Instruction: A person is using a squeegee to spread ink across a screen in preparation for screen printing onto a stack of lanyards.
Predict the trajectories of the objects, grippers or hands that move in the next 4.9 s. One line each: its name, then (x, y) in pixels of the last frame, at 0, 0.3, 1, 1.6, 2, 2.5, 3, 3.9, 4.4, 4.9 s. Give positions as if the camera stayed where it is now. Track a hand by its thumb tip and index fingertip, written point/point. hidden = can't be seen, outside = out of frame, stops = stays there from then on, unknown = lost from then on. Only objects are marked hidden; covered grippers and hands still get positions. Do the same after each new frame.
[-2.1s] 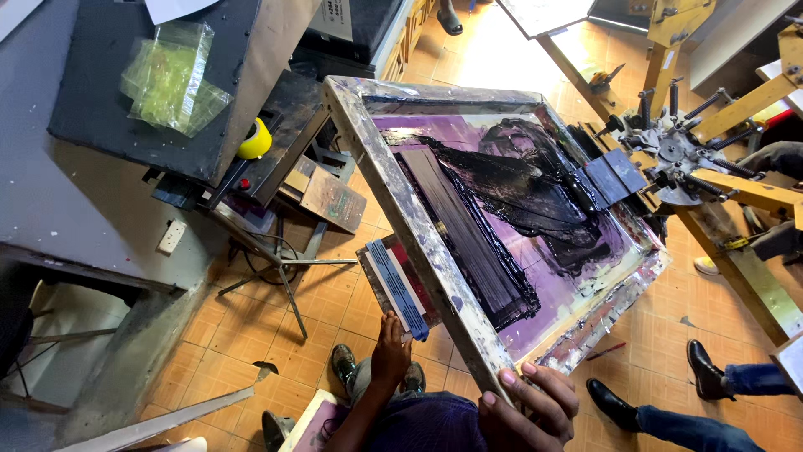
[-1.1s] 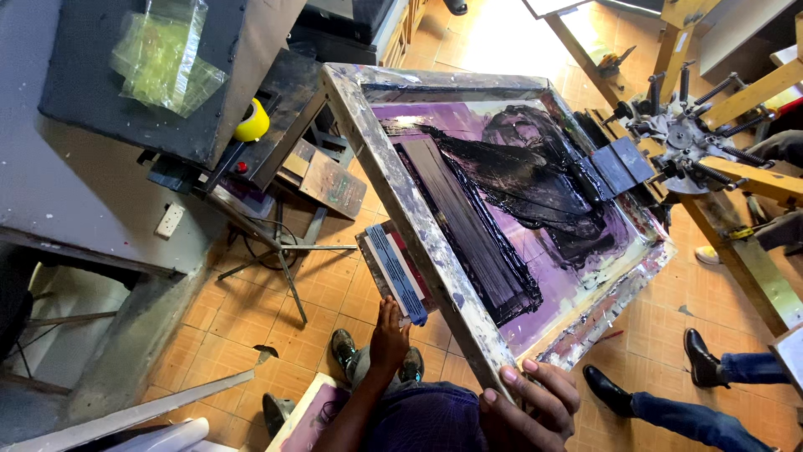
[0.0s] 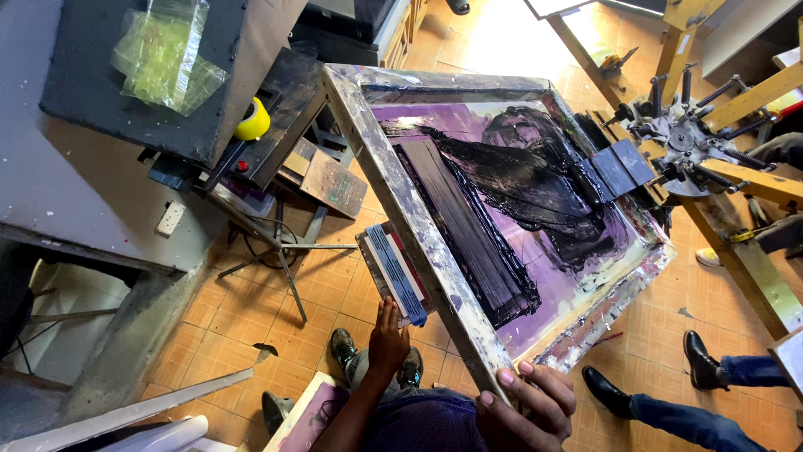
dark red-stained platen with blue lanyards: (401, 269) (401, 268) (404, 269) (404, 272) (406, 272) (406, 277) (409, 283) (543, 9) stops
pale red-stained platen with blue lanyards: (792, 357) (792, 357) (792, 357) (792, 357) (792, 357) (792, 357) (792, 357) (792, 357) (792, 357) (453, 356)
left hand: (408, 326)/(396, 302) (407, 328)/(396, 303) (405, 330)/(396, 303) (411, 331)/(397, 307) (412, 332)/(398, 309) (415, 336)/(402, 313) (419, 345)/(404, 318) (400, 284)/(388, 259) (443, 347)/(441, 362) (431, 341)/(410, 333)
right hand: (484, 394)/(486, 398) (483, 396)/(486, 397) (486, 396)/(491, 396) (486, 399)/(489, 400) (493, 394)/(495, 399) (486, 398)/(489, 399) (483, 396)/(488, 397) (495, 399)/(499, 401) (489, 399)/(493, 405) (496, 414)/(499, 412)

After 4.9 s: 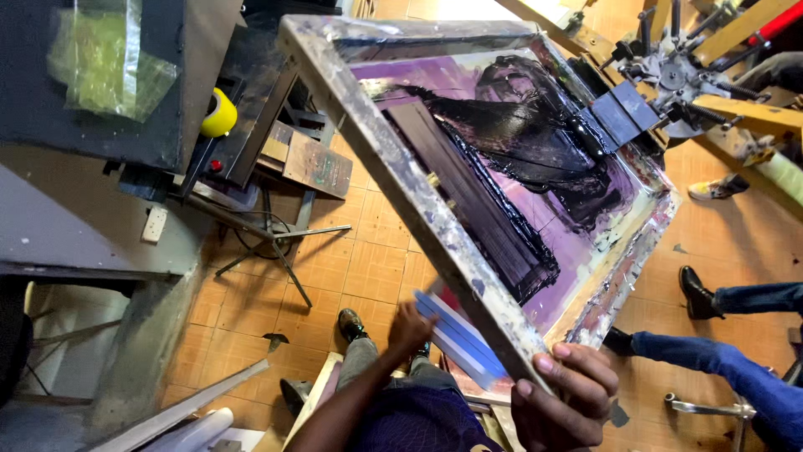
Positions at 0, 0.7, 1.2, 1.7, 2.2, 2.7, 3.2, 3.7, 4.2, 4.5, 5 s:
ink-covered purple printing screen frame: (496, 176) (502, 183) (500, 192) (458, 213) (451, 215) (433, 203) (440, 210) stops
small ink-stained squeegee: (617, 118) (617, 118) (617, 118) (617, 118) (617, 118) (490, 186) (415, 254) (315, 212) (319, 272) (352, 287) (304, 220)
pale red-stained platen with blue lanyards: (467, 333) (417, 272) (407, 272) hidden hidden hidden hidden hidden hidden hidden hidden
left hand: (438, 314)/(416, 307) (400, 250)/(363, 226) (411, 259)/(382, 235) (409, 308)/(407, 297) (382, 307)/(397, 317) (369, 284)/(380, 301) (377, 295)/(388, 309) (380, 303)/(389, 319) stops
right hand: (522, 390)/(525, 387) (539, 392)/(540, 388) (527, 396)/(531, 392) (438, 384)/(431, 377) (492, 200)/(488, 194) (506, 170)/(519, 151) (444, 250)/(447, 237) (371, 203)/(356, 200) (396, 274)/(383, 274) (418, 282)/(410, 274) (367, 210)/(354, 212)

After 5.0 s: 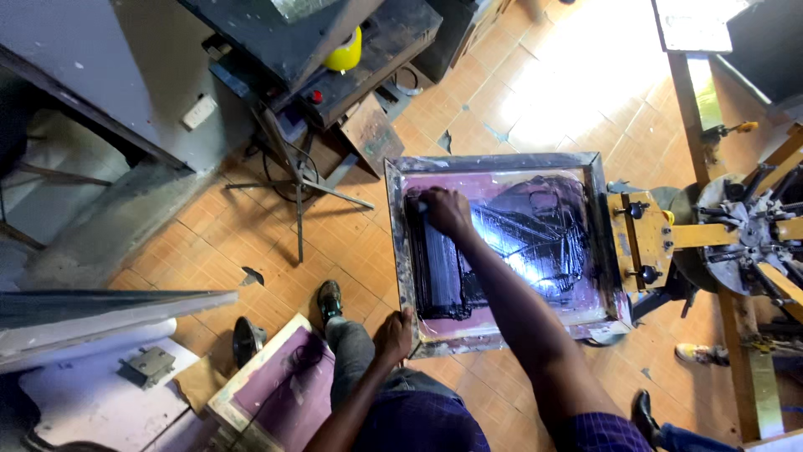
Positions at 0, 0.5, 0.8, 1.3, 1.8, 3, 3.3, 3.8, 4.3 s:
ink-covered purple printing screen frame: (502, 251) (505, 243) (499, 251) (501, 249) (518, 256) (576, 277) (611, 296) (654, 283) (660, 272)
small ink-stained squeegee: (420, 205) (482, 317) (572, 283) (626, 272) outside stops
pale red-stained platen with blue lanyards: hidden hidden hidden hidden hidden hidden (438, 270) (456, 270) (454, 267)
left hand: (409, 307)/(405, 324) (409, 301)/(406, 319) (407, 312)/(404, 331) (414, 323)/(411, 340) (412, 322)/(408, 329) (444, 369)/(440, 393) (434, 321)/(423, 307) (434, 330)/(429, 299) (431, 326)/(428, 298)
right hand: (434, 209)/(420, 205) (446, 325)/(435, 314) (541, 276)/(534, 258) (612, 257)/(626, 243) (475, 355)/(480, 345) (470, 425)/(481, 406) outside/(530, 450) outside outside

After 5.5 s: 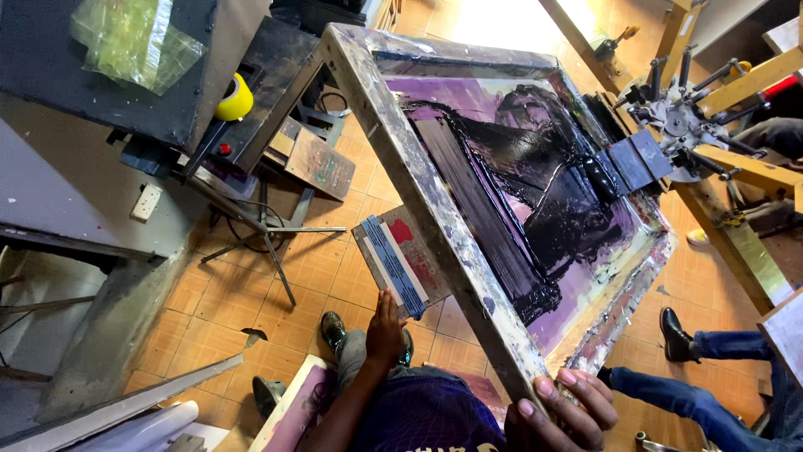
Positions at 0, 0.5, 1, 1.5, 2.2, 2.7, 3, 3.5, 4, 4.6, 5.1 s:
right hand: (521, 407)/(523, 406) (515, 405)/(518, 405) (510, 403)/(517, 404) (517, 417)/(529, 409) (516, 401)/(520, 404) (510, 404)/(518, 409) (511, 404)/(516, 408) (502, 406)/(509, 404) (502, 401)/(510, 402) (503, 405)/(513, 405) (507, 405)/(513, 404)

